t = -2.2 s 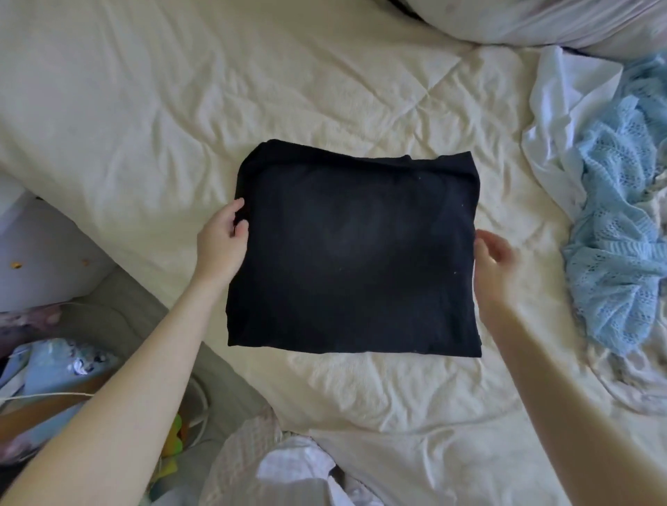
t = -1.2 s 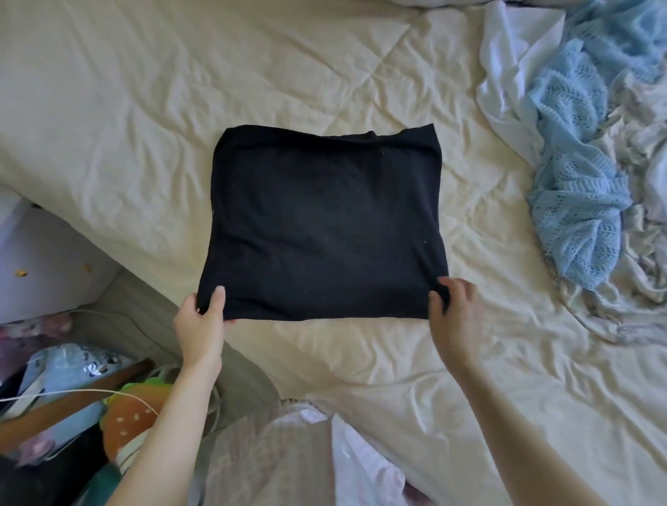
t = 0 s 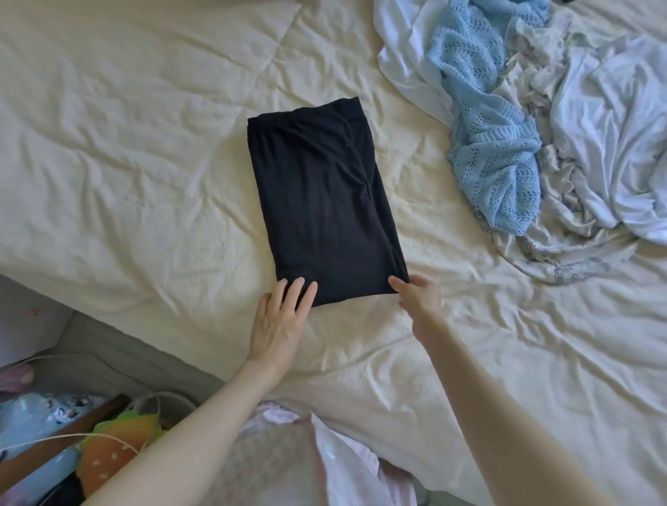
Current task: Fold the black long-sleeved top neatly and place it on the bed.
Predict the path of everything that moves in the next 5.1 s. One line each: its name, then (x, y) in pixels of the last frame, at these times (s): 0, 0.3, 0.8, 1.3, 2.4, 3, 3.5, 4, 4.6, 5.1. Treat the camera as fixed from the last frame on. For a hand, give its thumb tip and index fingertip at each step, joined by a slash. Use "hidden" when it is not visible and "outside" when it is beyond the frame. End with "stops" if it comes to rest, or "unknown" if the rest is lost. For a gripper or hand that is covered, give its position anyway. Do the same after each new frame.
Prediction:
black long-sleeved top: (325, 203) (325, 202) (334, 291) (322, 244) (325, 279) (445, 421) outside outside outside outside
left hand: (282, 331)/(304, 292) (289, 296)/(318, 263) (295, 361)/(305, 337) (249, 205)/(253, 210) (264, 257)/(269, 262) (440, 431)/(436, 420) outside outside outside outside
right hand: (392, 278)/(391, 283) (382, 281)/(382, 279) (406, 351)/(413, 352) (366, 204)/(374, 197) (370, 270)/(368, 264) (548, 497)/(534, 473) outside outside outside outside

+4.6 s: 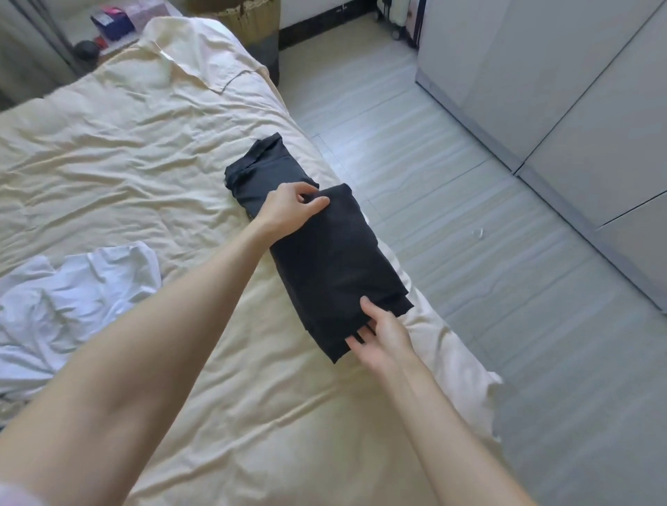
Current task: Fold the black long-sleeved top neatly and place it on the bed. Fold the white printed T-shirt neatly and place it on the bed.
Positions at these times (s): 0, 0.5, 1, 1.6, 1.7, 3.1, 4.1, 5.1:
white bear-print T-shirt: (68, 308) (68, 308) (68, 308) (68, 308) (68, 308) outside outside outside
left hand: (327, 195)/(325, 193) (333, 271)/(339, 240) (196, 431)/(181, 391) (135, 477)/(100, 432) (139, 475)/(102, 430) unknown
right hand: (353, 301)/(354, 295) (353, 304)/(358, 274) (252, 397)/(247, 356) (120, 370)/(99, 347) (125, 348)/(106, 331) unknown

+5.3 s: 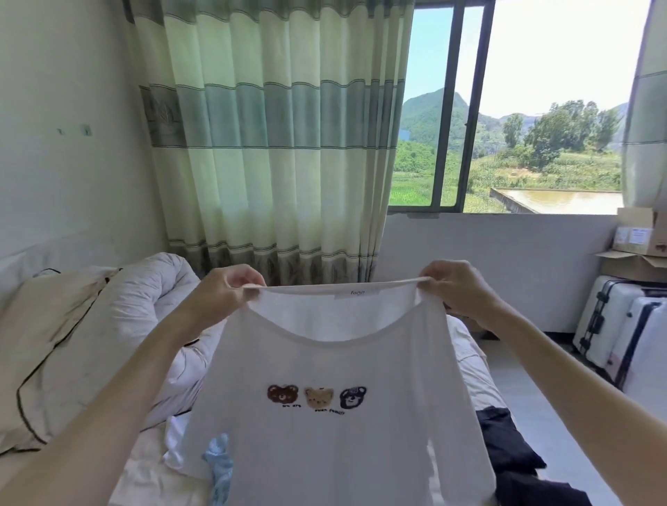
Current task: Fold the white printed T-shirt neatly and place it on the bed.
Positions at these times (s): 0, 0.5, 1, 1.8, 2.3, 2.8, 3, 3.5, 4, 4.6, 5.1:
white bear-print T-shirt: (333, 428) (300, 472) outside outside outside outside outside outside outside outside outside
left hand: (259, 291)/(263, 294) (218, 344)/(225, 343) (74, 473)/(80, 484) unknown
right hand: (422, 284)/(418, 286) (397, 328)/(381, 327) (373, 400)/(386, 428) outside outside (83, 430)/(108, 429) (105, 430)/(125, 429) (122, 468)/(135, 454) outside outside outside

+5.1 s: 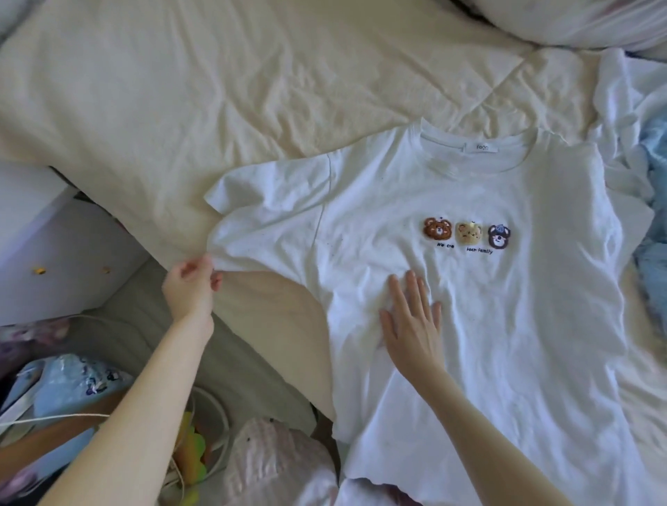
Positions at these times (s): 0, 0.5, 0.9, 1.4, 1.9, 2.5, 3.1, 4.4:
white bear-print T-shirt: (474, 308) (471, 323) (474, 336) (491, 369) (533, 409) (530, 409) (535, 410) (580, 452)
left hand: (208, 256)/(207, 260) (364, 400)/(364, 397) (370, 491)/(360, 500) outside outside outside outside outside
right hand: (386, 308)/(394, 273) (545, 435)/(550, 415) (628, 498)/(626, 485) outside outside outside outside outside

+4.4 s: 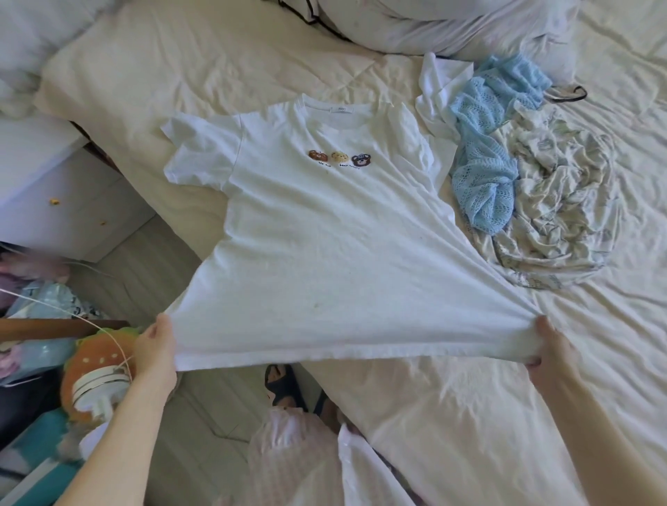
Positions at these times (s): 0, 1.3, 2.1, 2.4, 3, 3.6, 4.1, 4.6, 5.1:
white bear-print T-shirt: (339, 235) (334, 237) (342, 243) (342, 234) (338, 227) (343, 215) stops
left hand: (160, 314)/(166, 320) (171, 313)/(178, 318) (213, 354)/(205, 342) (301, 272)/(299, 251) (357, 227)/(348, 213) (355, 219)/(347, 205) (330, 211)/(337, 202) (379, 152)/(372, 156) (359, 147)/(360, 153)
right hand: (539, 315)/(539, 322) (522, 316)/(515, 319) (492, 359)/(490, 359) (477, 270)/(478, 273) (428, 184)/(428, 191) (493, 175)/(495, 179) (377, 221)/(373, 228) (403, 204)/(401, 211) (431, 210)/(421, 222)

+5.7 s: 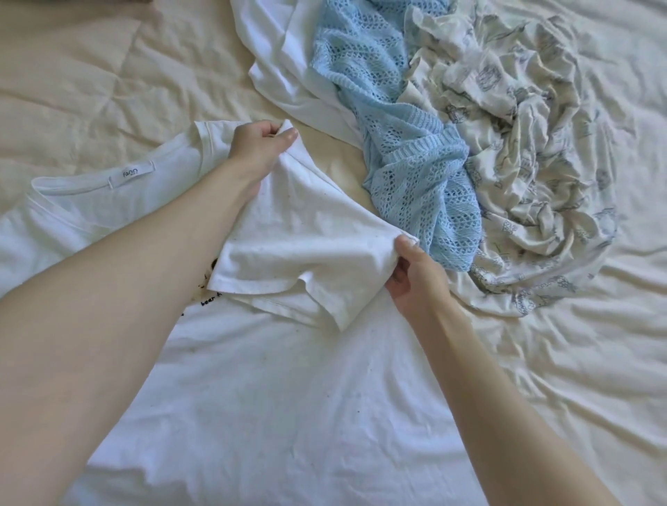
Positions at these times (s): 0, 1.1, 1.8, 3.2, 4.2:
white bear-print T-shirt: (250, 344) (230, 353) (236, 349) (169, 404) (181, 380)
left hand: (294, 131)/(296, 136) (224, 249)/(222, 242) (242, 305)/(246, 267) outside (43, 434)/(25, 421)
right hand: (390, 240)/(390, 238) (360, 351)/(349, 339) (326, 295)/(330, 254) outside (42, 262)/(76, 233)

